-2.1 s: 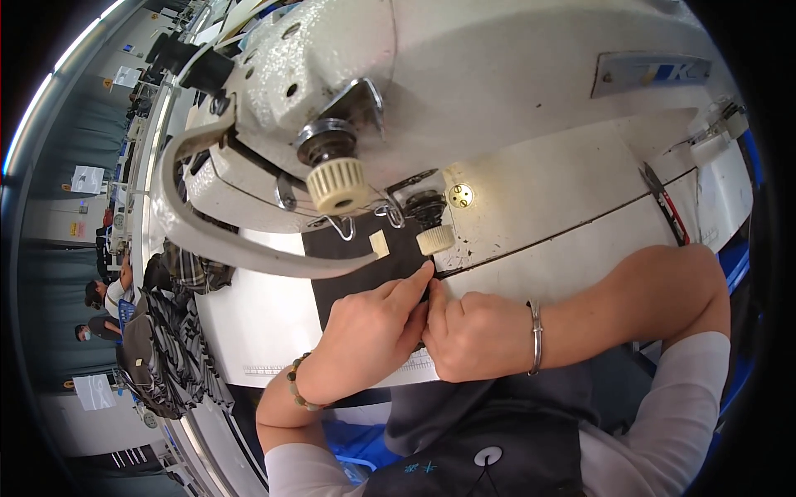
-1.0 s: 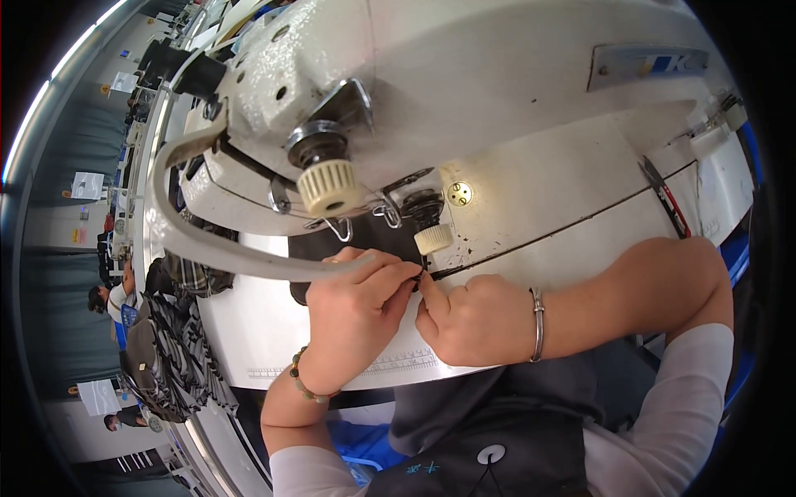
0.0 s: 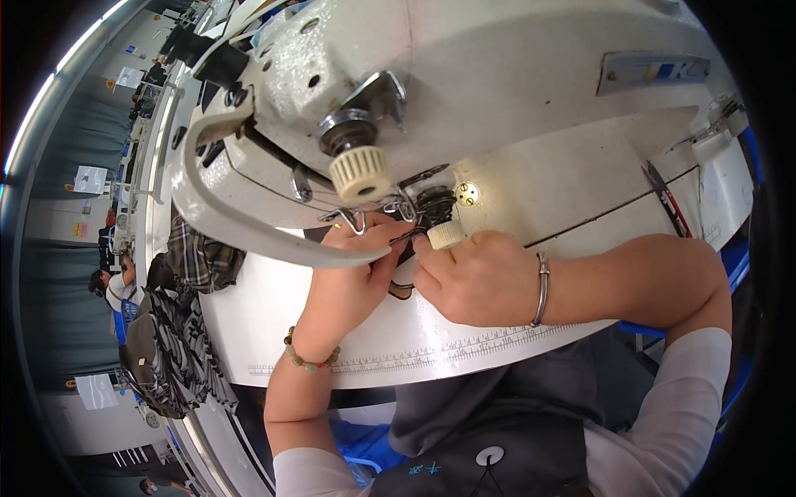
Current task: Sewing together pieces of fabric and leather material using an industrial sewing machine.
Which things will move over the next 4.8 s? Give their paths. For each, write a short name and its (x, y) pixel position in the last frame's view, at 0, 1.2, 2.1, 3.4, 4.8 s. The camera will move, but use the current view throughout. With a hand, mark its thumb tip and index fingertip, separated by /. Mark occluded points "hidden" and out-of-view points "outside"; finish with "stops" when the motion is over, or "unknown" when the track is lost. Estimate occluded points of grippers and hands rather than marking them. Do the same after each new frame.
dark fabric panel with small yellow sticker: (326, 232) (316, 245) (325, 248) (317, 246) (407, 349)
left hand: (394, 247)/(408, 228) (401, 253)/(413, 233) (409, 271)/(416, 247) (402, 270)/(416, 249) (404, 270)/(375, 242)
right hand: (443, 284)/(441, 266) (441, 298)/(433, 283) (446, 301)/(441, 287) (448, 289)/(437, 275) (428, 299)/(447, 265)

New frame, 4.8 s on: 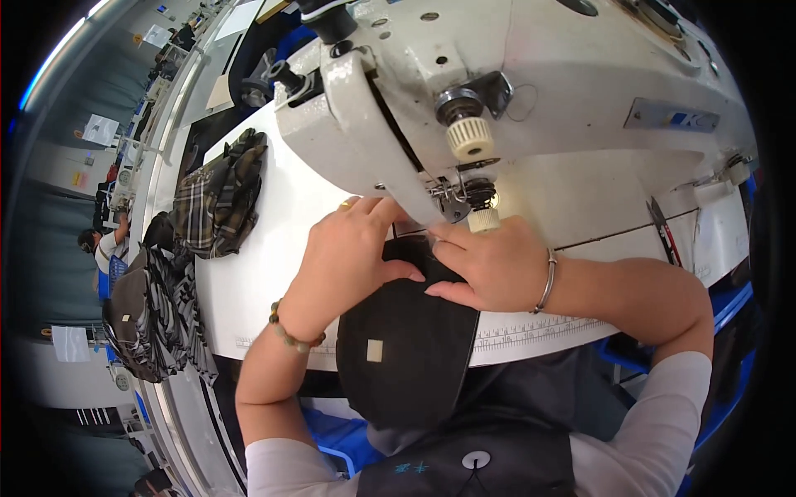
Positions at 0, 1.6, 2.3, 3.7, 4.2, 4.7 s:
dark fabric panel with small yellow sticker: (408, 338) (416, 340) (419, 341) (410, 352) (378, 284) (349, 260)
left hand: (416, 263)/(394, 230) (424, 290)/(426, 278) (433, 287)/(435, 281) (406, 315)/(407, 304) (404, 212)/(394, 196) (421, 252)/(431, 209)
right hand: (436, 293)/(458, 263) (440, 285)/(456, 282) (449, 294)/(473, 286) (478, 303)/(440, 305) (470, 262)/(452, 252) (464, 250)/(448, 237)

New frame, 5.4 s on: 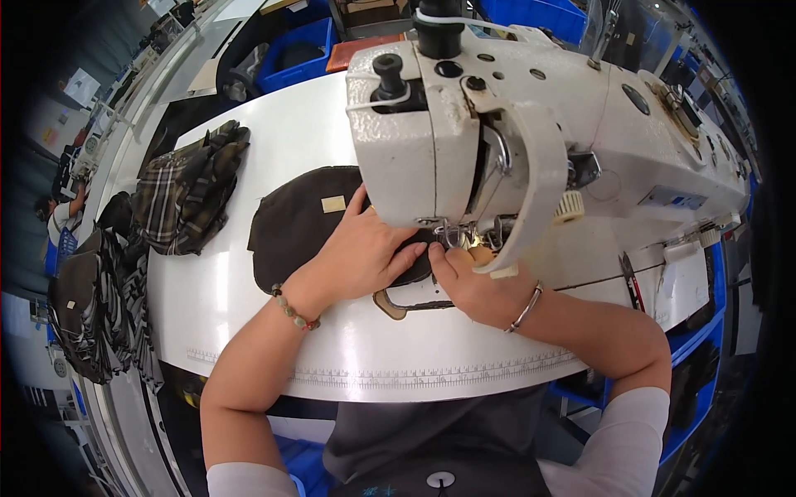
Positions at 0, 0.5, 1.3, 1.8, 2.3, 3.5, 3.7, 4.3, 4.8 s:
dark fabric panel with small yellow sticker: (326, 229) (316, 227) (318, 222) (346, 273) (371, 297) (371, 270) (369, 254) (380, 236) (330, 239)
left hand: (415, 251)/(420, 229) (420, 243)/(408, 232) (411, 256)/(419, 238) (418, 291)/(422, 252) (414, 406)/(409, 353) (401, 345)/(424, 311) (408, 326)/(426, 288) (390, 260)/(395, 236) (403, 269)/(417, 246)
right hand: (454, 274)/(440, 250) (457, 282)/(441, 251) (451, 286)/(447, 269) (457, 298)/(444, 272) (460, 309)/(453, 291) (438, 355)/(435, 332) (441, 339)/(439, 315) (441, 311)/(446, 284) (444, 306)/(437, 275)

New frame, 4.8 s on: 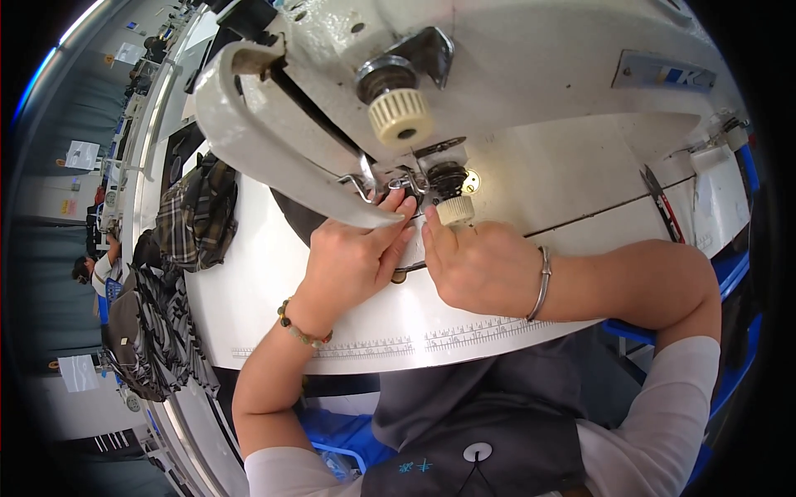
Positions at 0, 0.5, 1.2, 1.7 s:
dark fabric panel with small yellow sticker: (321, 220) (338, 250) (335, 249) (314, 293)
left hand: (402, 232)/(410, 205) (434, 258)/(423, 218) (434, 269)/(421, 229) (354, 309)/(357, 284)
right hand: (453, 262)/(438, 231) (469, 300)/(458, 264) (469, 301)/(459, 269) (479, 280)/(476, 266)

